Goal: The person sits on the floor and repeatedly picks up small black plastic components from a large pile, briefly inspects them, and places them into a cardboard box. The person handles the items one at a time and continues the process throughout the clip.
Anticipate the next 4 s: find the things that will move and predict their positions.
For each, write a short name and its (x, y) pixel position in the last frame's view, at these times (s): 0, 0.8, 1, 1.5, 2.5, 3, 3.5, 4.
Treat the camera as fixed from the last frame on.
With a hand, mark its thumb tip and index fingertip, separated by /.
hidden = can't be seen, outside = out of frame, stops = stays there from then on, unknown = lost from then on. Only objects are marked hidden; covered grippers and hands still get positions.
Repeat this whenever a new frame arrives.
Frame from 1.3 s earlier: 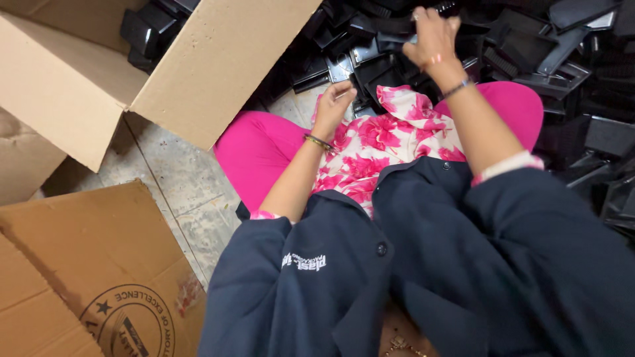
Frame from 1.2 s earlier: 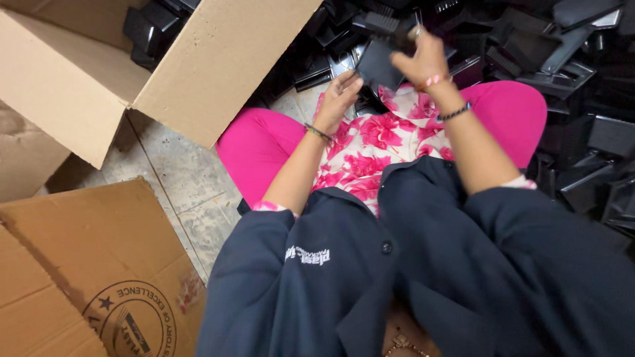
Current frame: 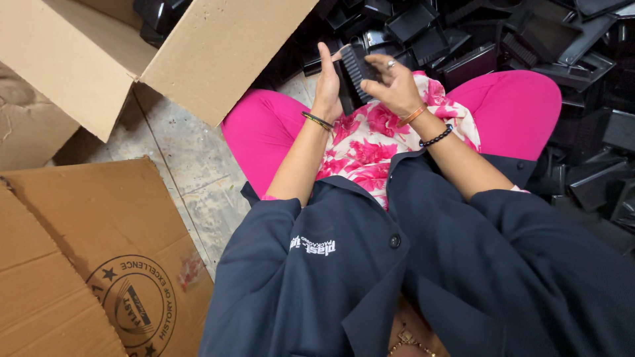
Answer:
black ribbed plastic piece: (358, 71) (345, 76) hidden hidden hidden hidden hidden hidden
black rectangular plastic tray: hidden hidden hidden (357, 53) (320, 56) (338, 74) (339, 74) (343, 79)
black ribbed plastic piece: hidden hidden hidden hidden (422, 34) (404, 16) (375, 30) (349, 64)
left hand: (319, 44)/(355, 43) (338, 61)/(317, 68) outside (373, 47)/(360, 38) (298, 62)/(315, 21) (311, 41)/(339, 33) (318, 43)/(342, 35) (328, 44)/(339, 29)
right hand: (362, 84)/(364, 56) (357, 96)/(356, 77) (375, 60)/(384, 40) unknown

